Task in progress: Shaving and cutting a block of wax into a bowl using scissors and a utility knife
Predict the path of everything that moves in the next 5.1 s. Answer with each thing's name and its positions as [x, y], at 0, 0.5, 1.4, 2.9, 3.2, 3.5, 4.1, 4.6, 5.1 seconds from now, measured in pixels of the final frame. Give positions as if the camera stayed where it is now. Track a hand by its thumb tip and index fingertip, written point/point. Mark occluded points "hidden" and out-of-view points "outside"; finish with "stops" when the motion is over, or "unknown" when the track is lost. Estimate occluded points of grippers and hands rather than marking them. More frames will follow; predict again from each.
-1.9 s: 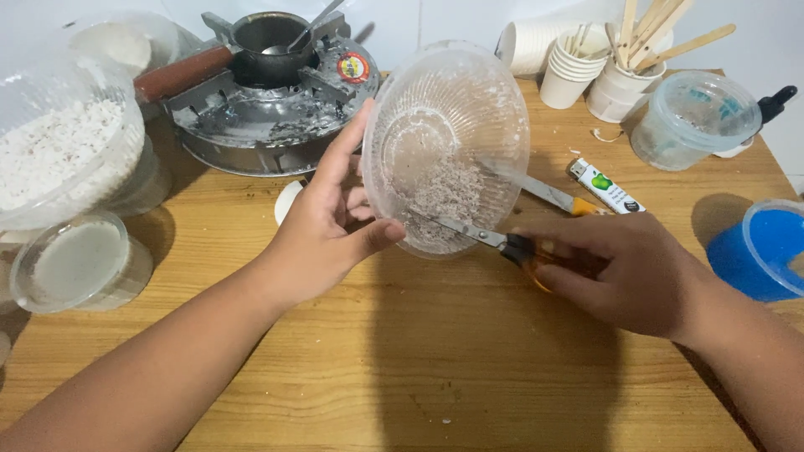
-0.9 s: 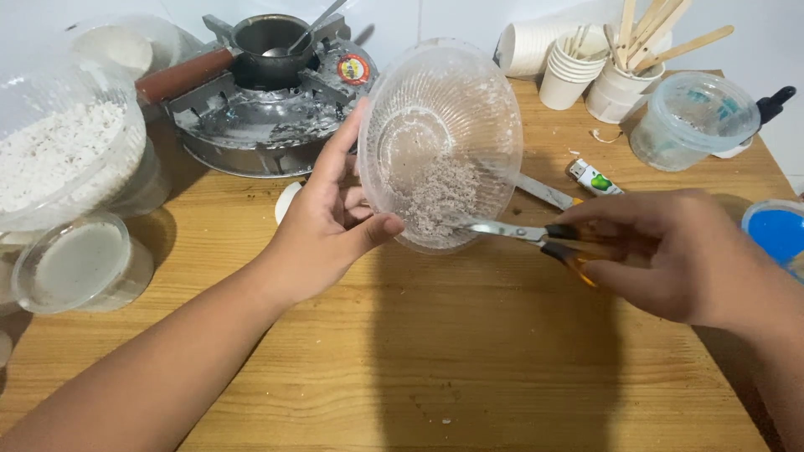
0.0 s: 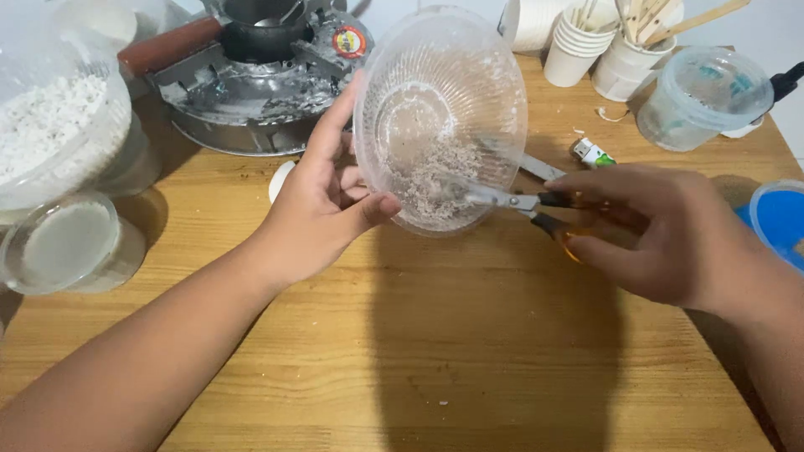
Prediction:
orange-handled scissors: [534, 205] [531, 205] [538, 198] [542, 206] [537, 210] [539, 208] [526, 208] [535, 196] [550, 189]
right hand: [572, 242]/[550, 193] [568, 238]/[545, 194] [574, 231]/[554, 189] [577, 229]/[556, 196] [571, 233]/[547, 203] [575, 244]/[553, 194] [573, 232]/[529, 197] [573, 225]/[550, 185] [587, 210]/[571, 174]

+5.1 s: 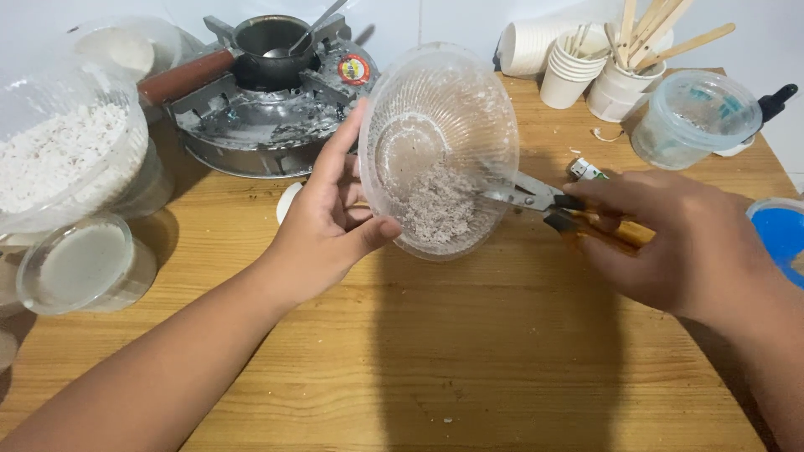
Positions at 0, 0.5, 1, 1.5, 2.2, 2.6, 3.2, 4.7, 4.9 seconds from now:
orange-handled scissors: [548, 207] [551, 214] [541, 225] [548, 224] [528, 227] [539, 234] [537, 226] [535, 214] [539, 218]
right hand: [585, 227]/[567, 193] [600, 238]/[566, 200] [565, 244]/[549, 222] [581, 240]/[562, 212] [566, 245]/[541, 213] [572, 258]/[542, 229] [575, 250]/[544, 218] [574, 239]/[553, 196] [573, 239]/[556, 206]

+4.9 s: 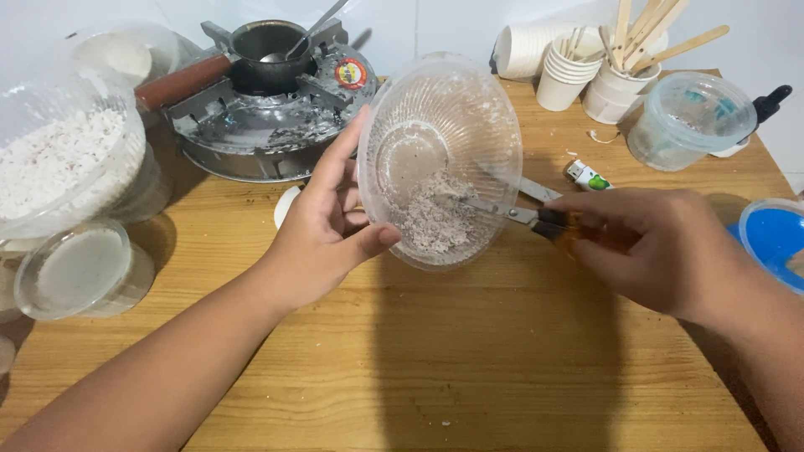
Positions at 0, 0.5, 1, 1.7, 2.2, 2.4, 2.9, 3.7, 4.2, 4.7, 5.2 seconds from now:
orange-handled scissors: [536, 220] [539, 238] [546, 238] [522, 239] [530, 225] [523, 233] [527, 245] [568, 241] [567, 244] [545, 232] [536, 233]
right hand: [570, 241]/[552, 208] [574, 262]/[544, 235] [589, 268]/[558, 228] [552, 252]/[516, 221] [559, 252]/[538, 217] [555, 260]/[526, 221] [560, 263]/[531, 230] [612, 261]/[581, 231] [604, 261]/[575, 236] [579, 268]/[555, 221] [565, 264]/[541, 224]

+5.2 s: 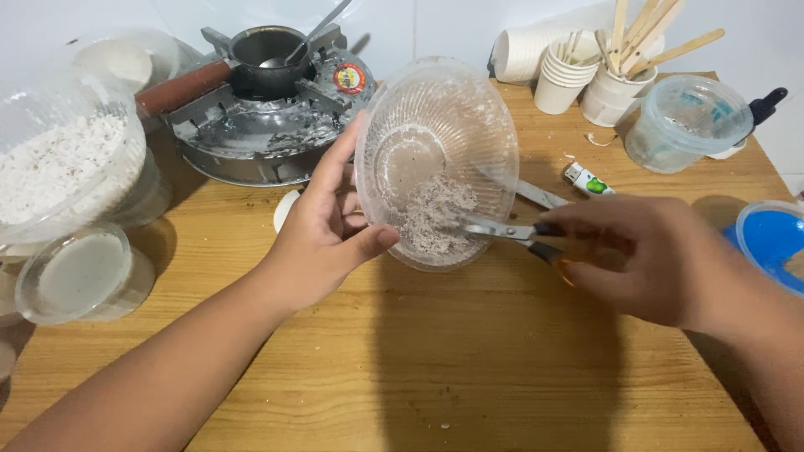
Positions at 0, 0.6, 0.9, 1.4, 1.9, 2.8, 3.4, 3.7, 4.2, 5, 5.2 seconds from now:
clear ribbed plastic bowl: [436, 163] [436, 165] [437, 164] [437, 164] [436, 163] [440, 244] [443, 252] [441, 253] [458, 266] stops
orange-handled scissors: [534, 235] [523, 240] [522, 245] [521, 242] [535, 235] [562, 234] [552, 243] [566, 240] [570, 201] [420, 128] [428, 145]
left hand: [398, 230]/[360, 119] [396, 231]/[358, 121] [397, 231]/[360, 120] [398, 232]/[360, 120] [398, 230]/[360, 120] [345, 212]/[392, 177] [355, 221]/[401, 197] [359, 198]/[371, 166] [591, 242]/[581, 145] [467, 69]/[488, 47] [487, 111]/[483, 76]
right hand: [563, 266]/[539, 226] [563, 262]/[525, 226] [559, 271]/[524, 229] [559, 264]/[517, 220] [571, 259]/[537, 224] [609, 257]/[572, 207] [596, 261]/[559, 219] [613, 268]/[572, 230] [648, 96]/[601, 154] [581, 244]/[592, 212] [538, 134]/[545, 147]

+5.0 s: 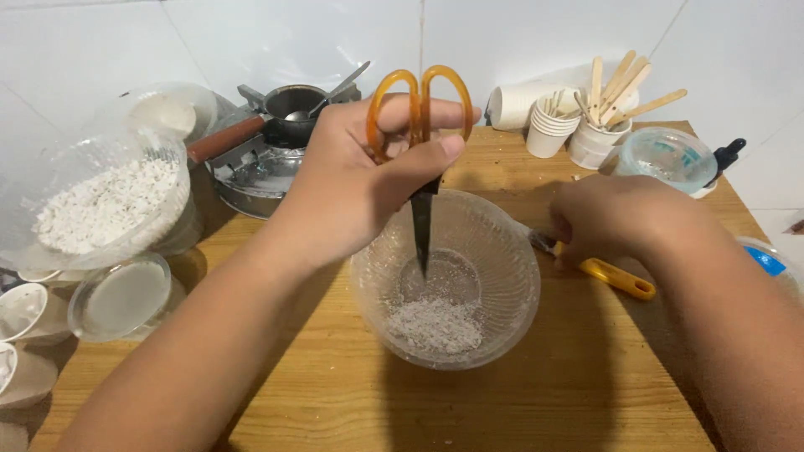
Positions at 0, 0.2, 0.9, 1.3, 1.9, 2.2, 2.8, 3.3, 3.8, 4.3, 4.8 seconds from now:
orange-handled scissors: [422, 182] [428, 196] [431, 240] [433, 241] [443, 218] [443, 209] [439, 215] [443, 219] [448, 235] [442, 235] [441, 221]
left hand: [457, 142]/[473, 122] [472, 172]/[469, 146] [456, 211]/[383, 250] [453, 211]/[388, 253] [464, 214]/[442, 230] [460, 207]/[422, 243] [458, 208]/[422, 239] [464, 208]/[457, 223] [460, 208]/[398, 236] [461, 211]/[453, 222] [461, 212]/[477, 197]
right hand: [565, 273]/[574, 246] [520, 181]/[527, 191] [468, 201]/[468, 194] [465, 196]/[463, 193] [457, 204]/[454, 202] [461, 194]/[458, 194] [462, 193]/[464, 194] [463, 194]/[461, 188] [481, 185]/[477, 186] [459, 187]/[472, 197] [459, 198]/[461, 190]

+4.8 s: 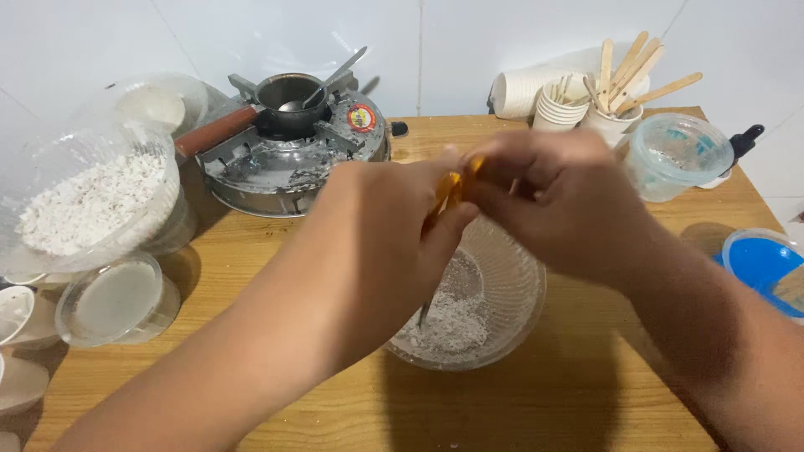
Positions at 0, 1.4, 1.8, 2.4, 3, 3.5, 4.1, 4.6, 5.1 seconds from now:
orange-handled scissors: [443, 216] [445, 222] [443, 221] [438, 230] [432, 256] [442, 250] [447, 254] [450, 253] [444, 254]
left hand: [465, 207]/[483, 190] [463, 198]/[449, 203] [462, 205]/[474, 181] [413, 150]/[409, 175] [450, 169]/[442, 198] [430, 155]/[417, 187] [450, 163]/[427, 196] [452, 162]/[428, 196] [459, 171]/[435, 204]
right hand: [463, 191]/[464, 182] [463, 182]/[471, 192] [462, 193]/[461, 180] [490, 159]/[500, 214] [463, 179]/[483, 240] [487, 157]/[494, 214] [482, 163]/[504, 221] [485, 158]/[506, 218] [478, 169]/[491, 221]

